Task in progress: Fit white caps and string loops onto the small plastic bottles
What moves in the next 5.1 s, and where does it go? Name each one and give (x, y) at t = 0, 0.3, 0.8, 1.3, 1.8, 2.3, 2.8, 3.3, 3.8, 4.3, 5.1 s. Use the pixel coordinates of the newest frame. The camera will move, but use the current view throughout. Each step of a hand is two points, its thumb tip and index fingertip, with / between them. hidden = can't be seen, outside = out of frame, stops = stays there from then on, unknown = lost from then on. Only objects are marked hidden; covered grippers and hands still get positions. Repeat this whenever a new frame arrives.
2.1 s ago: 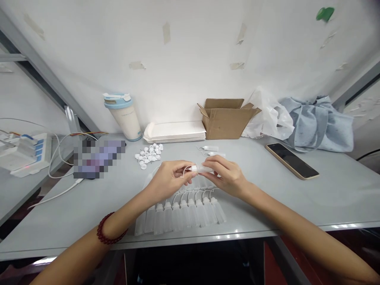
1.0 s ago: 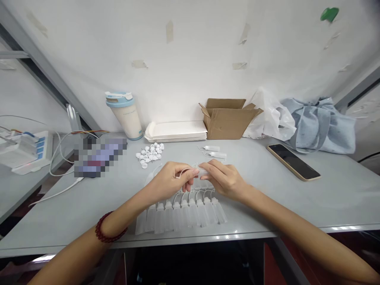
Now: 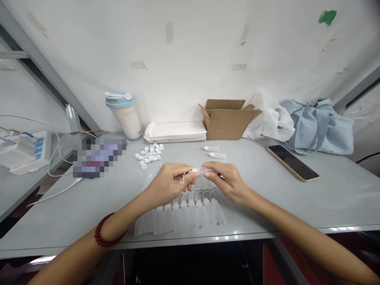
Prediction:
small translucent plastic bottle: (202, 170) (204, 171) (220, 158) (218, 151) (218, 147) stops
small translucent plastic bottle: hidden hidden (227, 176) (227, 176) (227, 176) (228, 176) (228, 171) (205, 163) (203, 170) stops
left hand: (198, 173)/(192, 189) (198, 175)/(193, 189) (180, 153)/(181, 155) (178, 151)/(178, 154) (155, 147)/(158, 147) (158, 156)/(160, 155) (162, 155)/(162, 155) (196, 166)/(193, 166) (197, 168)/(194, 170) (197, 169)/(195, 171) (199, 173)/(195, 176)
right hand: (205, 172)/(200, 173) (205, 168)/(207, 178) (217, 158)/(216, 158) (217, 152)/(217, 151) (223, 149)/(223, 152) (228, 174)/(240, 179) (228, 173)/(238, 176) (206, 167)/(216, 166) (205, 171)/(208, 174) stops

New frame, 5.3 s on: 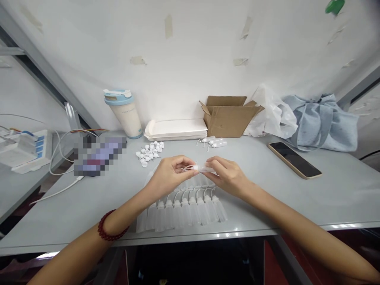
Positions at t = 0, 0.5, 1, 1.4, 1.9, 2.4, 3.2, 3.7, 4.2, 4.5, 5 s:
small translucent plastic bottle: (204, 169) (204, 168) (204, 170) (207, 168) (206, 169) (203, 168) (218, 146) stops
small white cap: (195, 167) (196, 167) (196, 169) (199, 167) (198, 169) (195, 168) (211, 144) (212, 147) stops
left hand: (200, 171)/(196, 168) (198, 171)/(199, 174) (198, 168)/(195, 182) (200, 171)/(203, 171) (200, 170)/(194, 186) (198, 168)/(191, 185) (164, 152)/(168, 154) unknown
right hand: (204, 170)/(208, 172) (202, 174)/(207, 171) (201, 176)/(208, 173) (204, 171)/(208, 170) (205, 170)/(209, 174) (205, 169)/(199, 172) (217, 146)/(215, 147) (217, 148)/(215, 145) (220, 154)/(222, 156) (221, 172)/(235, 177) (223, 173)/(237, 178)

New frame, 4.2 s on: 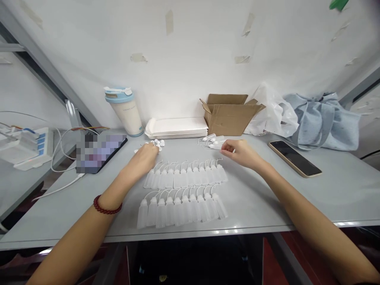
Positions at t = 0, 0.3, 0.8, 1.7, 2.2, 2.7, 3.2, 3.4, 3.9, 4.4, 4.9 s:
small translucent plastic bottle: (222, 173) (222, 173) (228, 170) (205, 165) stops
small white cap: hidden hidden (175, 152) (196, 163) (198, 164) stops
right hand: (221, 152)/(223, 154) (221, 170)/(235, 175) (224, 171)/(238, 176) (202, 169)/(209, 166) (201, 171)/(208, 166) (201, 172)/(207, 167) (201, 173)/(205, 167) (202, 173)/(206, 167) (205, 171)/(202, 166) (205, 169)/(202, 164) (206, 165)/(201, 170)

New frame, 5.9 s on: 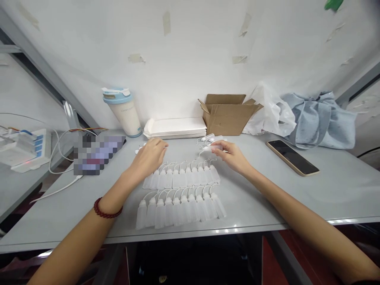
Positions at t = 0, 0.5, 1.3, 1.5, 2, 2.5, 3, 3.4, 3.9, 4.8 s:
small translucent plastic bottle: (215, 174) (215, 174) (217, 172) (216, 163) (206, 163) (203, 167) stops
small white cap: hidden hidden (175, 153) (180, 155) (194, 166) (195, 165) (195, 162) (195, 166) stops
left hand: (165, 148)/(168, 149) (157, 150)/(161, 149) (177, 155)/(176, 154) (183, 157)/(183, 158) (196, 166)/(195, 167) (195, 164)/(195, 167) (195, 161)/(194, 161) (198, 165)/(192, 179) stops
right hand: (213, 148)/(210, 147) (216, 149)/(215, 147) (215, 171)/(228, 174) (214, 165)/(223, 169) (202, 166)/(207, 163) (202, 168)/(207, 169) (201, 168)/(207, 166) (202, 169)/(208, 170) (202, 168)/(208, 169) (202, 173)/(205, 170)

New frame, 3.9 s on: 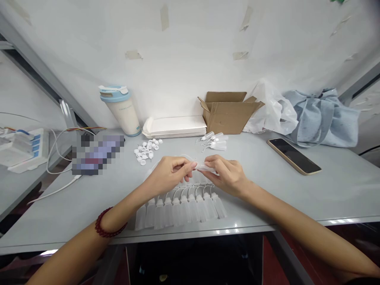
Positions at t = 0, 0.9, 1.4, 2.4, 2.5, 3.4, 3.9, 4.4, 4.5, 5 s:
small translucent plastic bottle: (204, 168) (203, 167) (203, 164) (223, 141) (223, 141) hidden hidden hidden hidden hidden
small translucent plastic bottle: (209, 175) (209, 175) (209, 175) (209, 175) (209, 175) (208, 160) (203, 165) stops
small white cap: (195, 166) (195, 166) (197, 167) (215, 139) (215, 140) hidden hidden hidden hidden hidden
left hand: (197, 164)/(194, 177) (196, 166)/(193, 180) (197, 170)/(198, 173) (158, 150)/(165, 150) (159, 149)/(165, 149) (191, 161)/(191, 160) (195, 163)/(198, 163) (194, 164)/(197, 166) (194, 165)/(198, 163) (192, 154)/(189, 171)
right hand: (202, 167)/(208, 168) (202, 173)/(205, 170) (205, 160)/(208, 165) (222, 140)/(218, 137) (221, 143)/(218, 142) (206, 163)/(214, 163) (202, 168)/(205, 166) (202, 170)/(200, 165) (201, 169)/(201, 165) (203, 165)/(205, 163)

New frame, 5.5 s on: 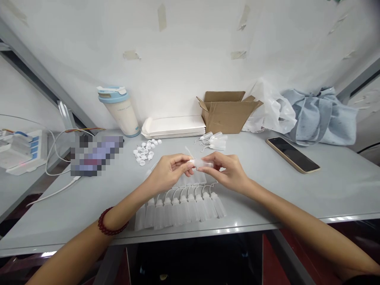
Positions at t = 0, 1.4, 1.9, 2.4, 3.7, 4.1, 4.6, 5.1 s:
small translucent plastic bottle: (201, 164) (218, 140) (222, 139) (220, 137) stops
small translucent plastic bottle: (201, 177) (201, 177) (201, 177) (202, 174) (196, 164) (197, 162) (200, 164) (201, 165)
small white cap: (192, 162) (210, 137) hidden hidden hidden hidden hidden hidden
left hand: (196, 163)/(196, 167) (175, 149)/(175, 148) (150, 156)/(149, 159) (156, 157)/(155, 159) (191, 162)/(193, 158) (193, 162)/(196, 161) (196, 166)/(198, 167) (196, 164)/(196, 173)
right hand: (201, 169)/(204, 164) (216, 141)/(218, 139) (221, 137)/(220, 134) (202, 172)/(210, 176) (199, 169)/(199, 169) (201, 159)/(203, 170) (202, 156)/(203, 160) (202, 157)/(203, 160)

